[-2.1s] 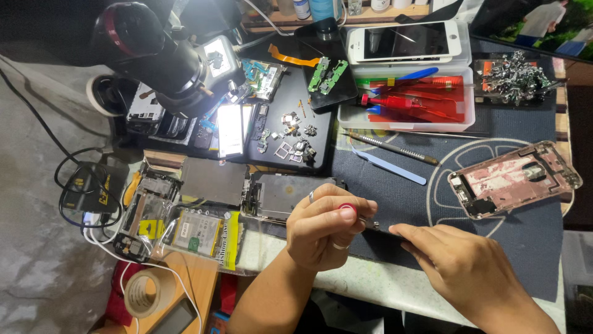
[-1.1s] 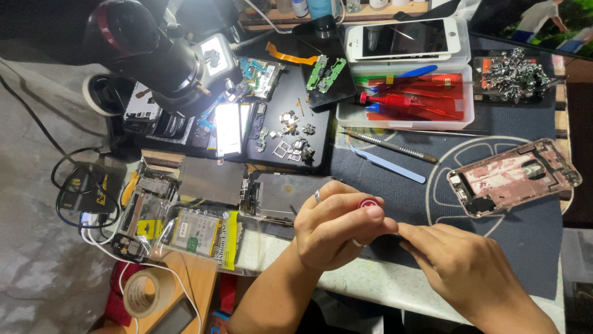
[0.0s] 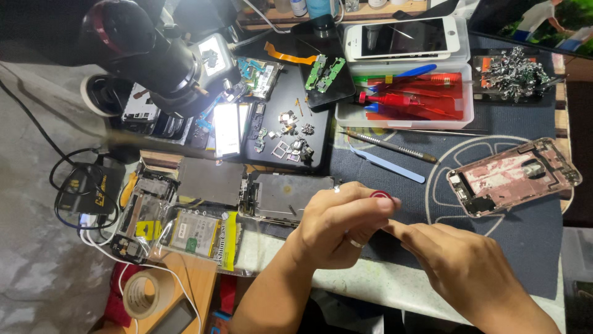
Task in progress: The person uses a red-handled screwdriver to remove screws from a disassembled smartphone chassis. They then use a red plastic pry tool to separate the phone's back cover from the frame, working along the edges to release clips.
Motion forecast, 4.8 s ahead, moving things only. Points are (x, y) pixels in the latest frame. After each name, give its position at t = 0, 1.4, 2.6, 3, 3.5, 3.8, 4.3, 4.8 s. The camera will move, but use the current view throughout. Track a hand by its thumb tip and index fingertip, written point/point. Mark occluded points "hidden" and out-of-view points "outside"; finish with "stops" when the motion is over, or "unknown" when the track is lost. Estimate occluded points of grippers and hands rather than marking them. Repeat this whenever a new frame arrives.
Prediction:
left hand: (383, 215)/(385, 198) (387, 213)/(373, 194) (375, 215)/(367, 198) (382, 218)/(370, 200) (387, 220)/(376, 201) (394, 224)/(381, 203) (387, 221)/(388, 200) (395, 219)/(397, 197)
right hand: (420, 243)/(392, 221) (417, 247)/(383, 218) (420, 247)/(384, 219) (424, 246)/(387, 221) (424, 247)/(390, 222) (425, 247)/(393, 225) (414, 243)/(399, 228) (409, 242)/(403, 232)

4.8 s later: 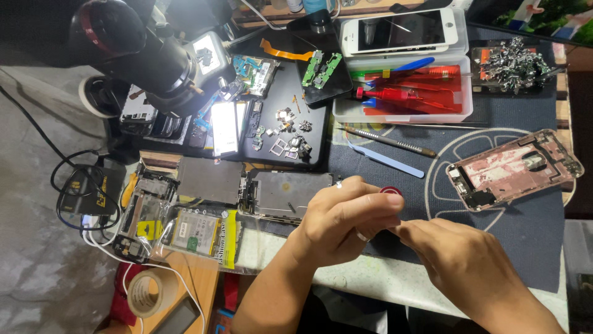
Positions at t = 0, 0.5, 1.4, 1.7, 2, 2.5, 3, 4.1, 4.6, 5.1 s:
silver precision screwdriver with red cap: (389, 199) (388, 201) (373, 195) (346, 189) (338, 182) (318, 161) hidden (407, 183) stops
thin black phone chassis: (391, 238) (392, 239) (392, 237) (394, 238) (397, 236) (408, 242) (407, 242) (410, 240) (410, 243) (409, 245)
red-handled screwdriver: (395, 94) (395, 94) (395, 94) (395, 94) (395, 94) (395, 94) (395, 94) (395, 94) (395, 94) (404, 77)
translucent red plastic sheet: (418, 90) (418, 90) (418, 90) (418, 90) (418, 90) (418, 90) (418, 90) (450, 51) (465, 119) (465, 119)
left hand: (396, 216)/(397, 194) (402, 221)/(397, 198) (371, 206)/(376, 192) (340, 191)/(324, 166) (340, 189)/(312, 164) (331, 168)/(309, 153) (428, 206)/(462, 193) (411, 60)/(414, 53) (392, 72)/(393, 73) (394, 66)/(402, 59)
right hand: (411, 238)/(405, 229) (417, 240)/(400, 223) (418, 241)/(382, 215) (424, 244)/(382, 213) (414, 242)/(394, 210) (441, 261)/(429, 240) (435, 255)/(425, 232) (438, 258)/(422, 229) (439, 256)/(421, 230) (415, 250)/(414, 231)

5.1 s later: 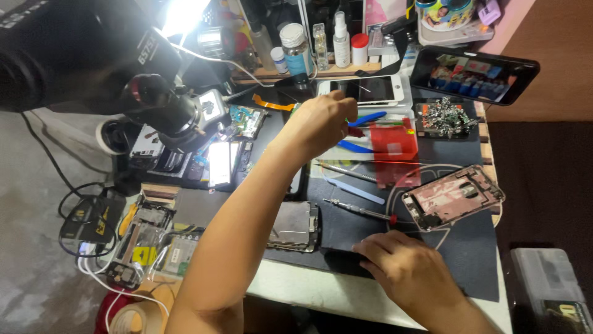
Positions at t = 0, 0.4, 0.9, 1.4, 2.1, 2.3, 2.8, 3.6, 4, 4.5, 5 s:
thin black phone chassis: (359, 260) (352, 260) (349, 259) (353, 263) (353, 260) (352, 260) (351, 259) (340, 256) stops
red-handled screwdriver: (354, 133) (344, 131) (360, 119) (382, 129) (406, 140) (402, 130) (395, 105) (286, 213) (310, 233) (314, 238) (315, 237)
left hand: (342, 125)/(348, 120) (342, 119)/(344, 110) (369, 127)/(368, 109) (376, 120)/(394, 103) (393, 136)/(395, 128) (393, 131)/(389, 123) (392, 122)/(383, 113) (305, 224)/(259, 188) (321, 243)/(292, 217) (324, 249)/(299, 222) (323, 247)/(302, 222)
right hand: (363, 264)/(362, 248) (357, 263)/(348, 236) (357, 261)/(343, 245) (367, 270)/(349, 251) (369, 267)/(351, 250) (373, 264)/(351, 247) (374, 264)/(351, 247) (368, 263)/(344, 245) (355, 261)/(338, 243) stops

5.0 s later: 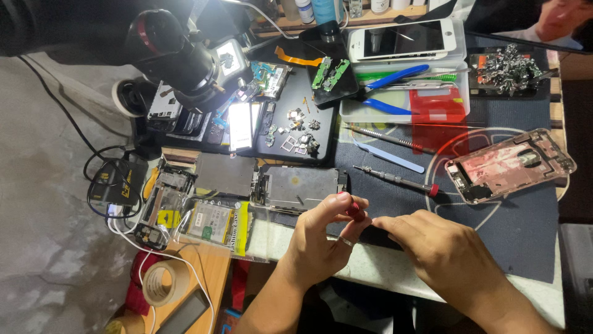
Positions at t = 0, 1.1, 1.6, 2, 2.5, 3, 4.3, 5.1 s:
red-handled screwdriver: (355, 210) (361, 208) (364, 209) (362, 206) (363, 205) (364, 208) (359, 200) (342, 198)
left hand: (365, 221)/(345, 195) (372, 213)/(362, 190) (368, 214)/(364, 190) (370, 215)/(362, 190) (370, 212)/(364, 187) (366, 213)/(366, 187) (370, 210)/(355, 181) (356, 206)/(314, 171)
right hand: (412, 240)/(382, 218) (412, 239)/(382, 217) (410, 240)/(379, 217) (412, 236)/(382, 215) (413, 239)/(381, 217) (405, 239)/(382, 221) (412, 237)/(382, 217) (383, 243)/(380, 218)

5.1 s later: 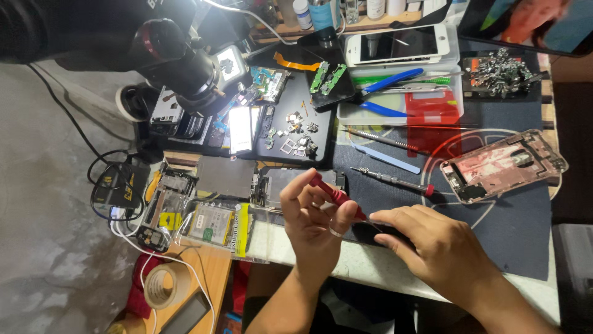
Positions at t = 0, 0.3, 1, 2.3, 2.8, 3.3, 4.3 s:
thin black phone chassis: (375, 231) (374, 233) (382, 236) (399, 242) (403, 237) (399, 233) (425, 244)
red-handled screwdriver: (339, 197) (343, 199) (354, 229) (358, 236) (355, 232) (355, 231) (420, 234)
left hand: (353, 205)/(312, 171) (352, 206)/(313, 174) (364, 238)/(326, 218) (363, 240)/(325, 219) (363, 241)/(324, 219) (363, 241)/(324, 217) (427, 239)/(413, 224)
right hand: (380, 241)/(377, 216) (382, 234)/(388, 223) (395, 194)/(397, 186) (436, 265)/(445, 227) (426, 250)/(421, 220) (432, 248)/(426, 228) (437, 250)/(431, 232)

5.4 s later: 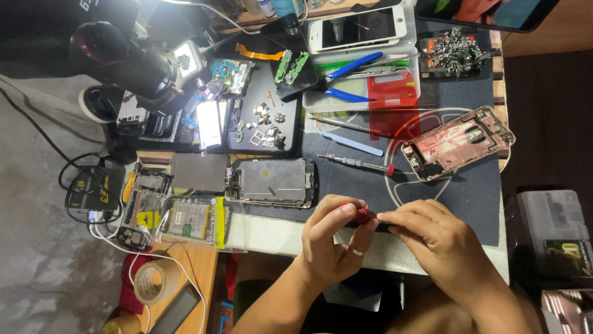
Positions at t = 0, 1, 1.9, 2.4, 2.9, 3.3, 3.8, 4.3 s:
red-handled screwdriver: (361, 215) (371, 215) (380, 205) stops
left hand: (372, 219)/(349, 207) (383, 225)/(371, 211) (377, 218)/(382, 199) (375, 224)/(384, 203) (384, 224)/(379, 197) (383, 220)/(379, 195) (385, 220)/(381, 195) (378, 221)/(383, 197)

